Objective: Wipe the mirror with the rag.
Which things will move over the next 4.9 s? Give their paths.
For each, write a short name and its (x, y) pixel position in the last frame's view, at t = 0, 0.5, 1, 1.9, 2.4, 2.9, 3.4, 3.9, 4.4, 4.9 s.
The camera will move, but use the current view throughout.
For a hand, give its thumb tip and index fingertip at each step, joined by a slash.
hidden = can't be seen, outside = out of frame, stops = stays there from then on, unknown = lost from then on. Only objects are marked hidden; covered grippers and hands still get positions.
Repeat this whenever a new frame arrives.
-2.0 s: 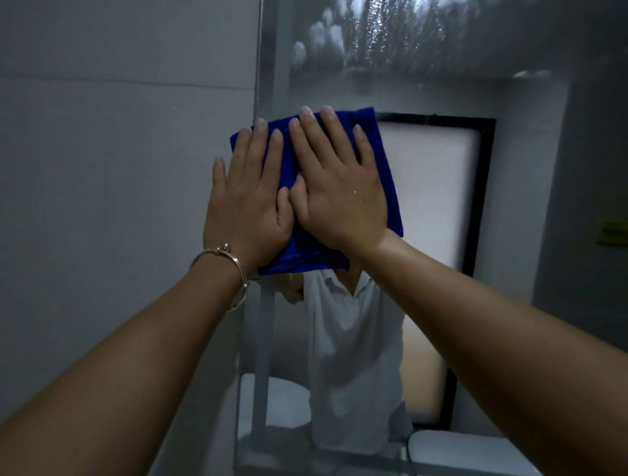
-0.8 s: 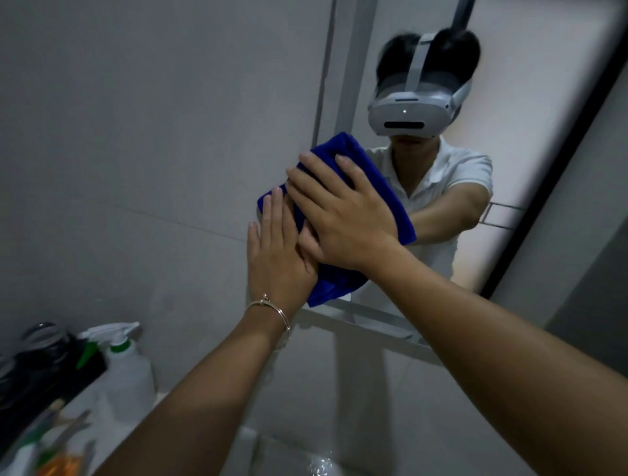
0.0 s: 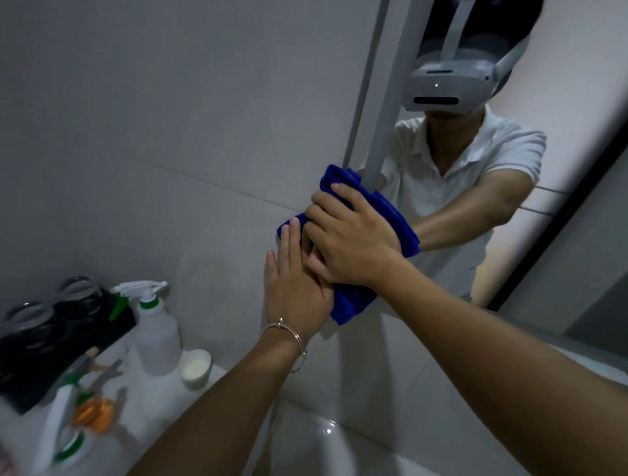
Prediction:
blue rag: (348, 243) (361, 212) outside outside outside outside outside outside outside hidden
left hand: (321, 266)/(306, 223) (343, 226)/(322, 174) outside outside unknown
right hand: (311, 242)/(329, 229) (319, 204)/(336, 197) outside outside unknown

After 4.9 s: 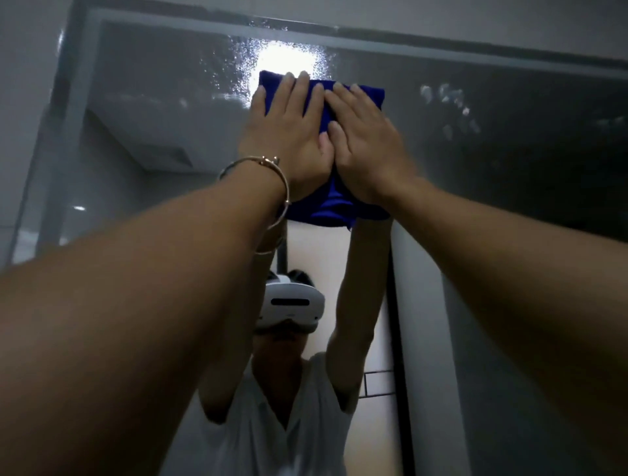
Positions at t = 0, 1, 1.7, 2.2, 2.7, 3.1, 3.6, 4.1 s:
blue rag: (324, 150) (409, 253) (432, 141) (513, 164) (571, 254) (579, 273) (572, 277) (578, 275)
left hand: (325, 129)/(316, 78) (420, 237)/(402, 182) (437, 122)/(426, 73) (523, 148)/(511, 103) (583, 243)/(566, 194) (594, 261)/(567, 214) (591, 262)/(563, 218) (585, 265)/(556, 223)
right hand: (332, 120)/(331, 84) (418, 234)/(412, 189) (446, 112)/(440, 79) (533, 140)/(523, 108) (588, 236)/(574, 197) (588, 252)/(577, 214) (594, 257)/(581, 217) (599, 257)/(577, 220)

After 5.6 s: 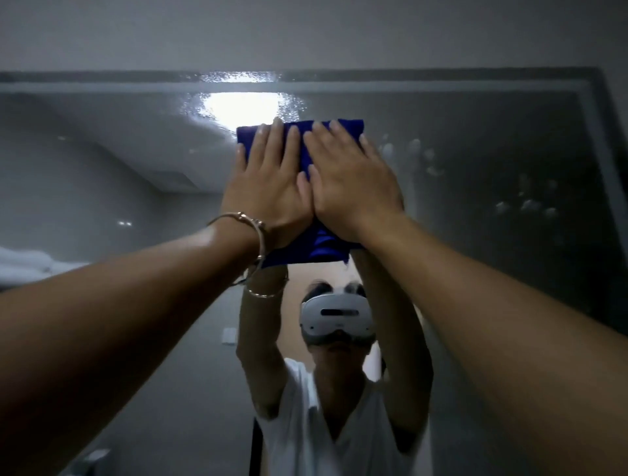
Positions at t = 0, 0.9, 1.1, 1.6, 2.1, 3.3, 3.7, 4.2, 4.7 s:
blue rag: (302, 191) (622, 255) outside (556, 314) (274, 341) (623, 434) (560, 363) (220, 351) (386, 254)
left hand: (306, 171)/(290, 122) outside outside (562, 300)/(549, 235) (264, 328)/(250, 270) outside/(601, 344) (552, 354)/(539, 286) (215, 345)/(204, 278) (388, 243)/(362, 188)
right hand: (309, 163)/(309, 123) outside outside (558, 290)/(562, 241) (272, 323)/(279, 264) outside (556, 348)/(561, 297) (219, 337)/(230, 277) (390, 235)/(385, 190)

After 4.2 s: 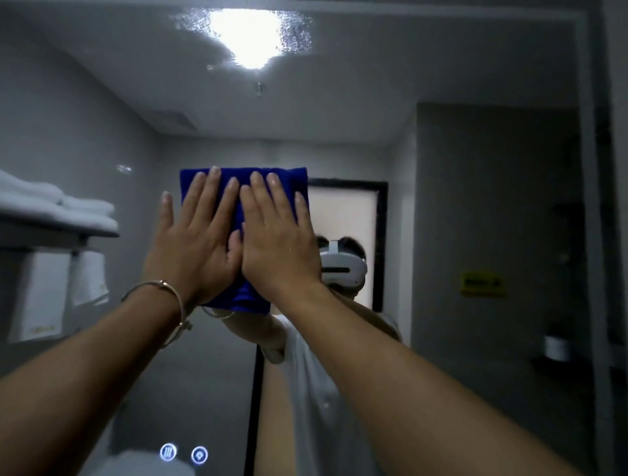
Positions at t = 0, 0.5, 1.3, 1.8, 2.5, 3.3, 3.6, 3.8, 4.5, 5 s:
blue rag: (243, 238) (383, 168) (489, 238) (473, 276) (226, 290) (184, 291) (176, 293) (140, 296) outside outside
left hand: (240, 230)/(228, 178) (385, 157)/(366, 107) (484, 232)/(476, 182) (465, 274)/(458, 222) (212, 293)/(211, 239) (170, 298)/(175, 244) (165, 296)/(175, 243) (122, 291)/(141, 241) outside outside
right hand: (242, 228)/(249, 181) (388, 150)/(387, 109) (497, 224)/(495, 186) (480, 264)/(478, 222) (221, 285)/(233, 237) (184, 285)/(201, 245) (180, 285)/(204, 247) (141, 289)/(173, 250) outside outside

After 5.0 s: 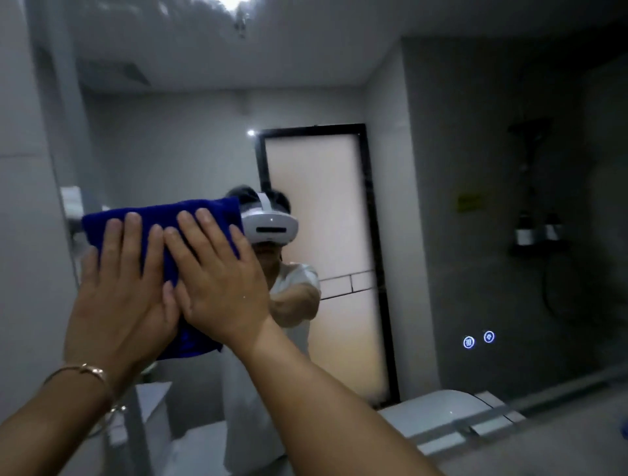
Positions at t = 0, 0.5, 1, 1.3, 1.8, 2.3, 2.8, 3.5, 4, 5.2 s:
blue rag: (167, 279) (386, 230) (499, 224) (493, 219) (293, 190) (152, 227) (142, 235) (107, 61) outside (220, 107)
left hand: (170, 280)/(148, 229) (392, 230)/(373, 179) (507, 221)/(497, 180) (492, 214)/(492, 170) (285, 183)/(275, 126) (137, 216)/(104, 159) (120, 227)/(105, 167) (76, 44)/outside outside (206, 91)/(184, 35)
right hand: (177, 278)/(177, 229) (398, 225)/(388, 189) (512, 218)/(506, 188) (500, 210)/(497, 181) (287, 180)/(288, 134) (148, 216)/(148, 169) (118, 221)/(123, 163) (74, 38)/outside outside (212, 80)/(202, 40)

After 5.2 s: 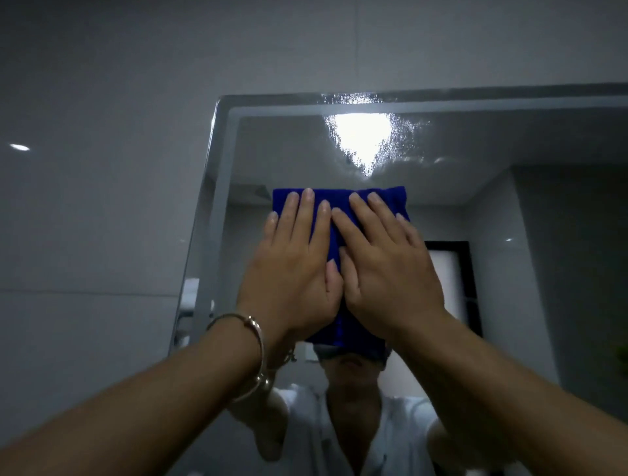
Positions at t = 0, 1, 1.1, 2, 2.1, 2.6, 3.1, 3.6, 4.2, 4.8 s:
blue rag: (341, 269) (360, 167) (364, 181) (386, 270) (388, 269) (475, 283) (461, 134) (474, 158) (517, 141) outside
left hand: (331, 256)/(320, 202) (355, 153)/(348, 110) (356, 168)/(349, 122) (382, 261)/(365, 205) (386, 258)/(365, 200) (476, 276)/(445, 222) (459, 119)/(450, 78) (476, 146)/(465, 100) (537, 125)/(506, 83) outside
right hand: (340, 248)/(335, 206) (363, 141)/(364, 108) (363, 159)/(366, 122) (389, 253)/(381, 208) (388, 255)/(383, 209) (487, 265)/(466, 221) (472, 108)/(464, 77) (487, 133)/(483, 98) (532, 114)/(522, 81) outside

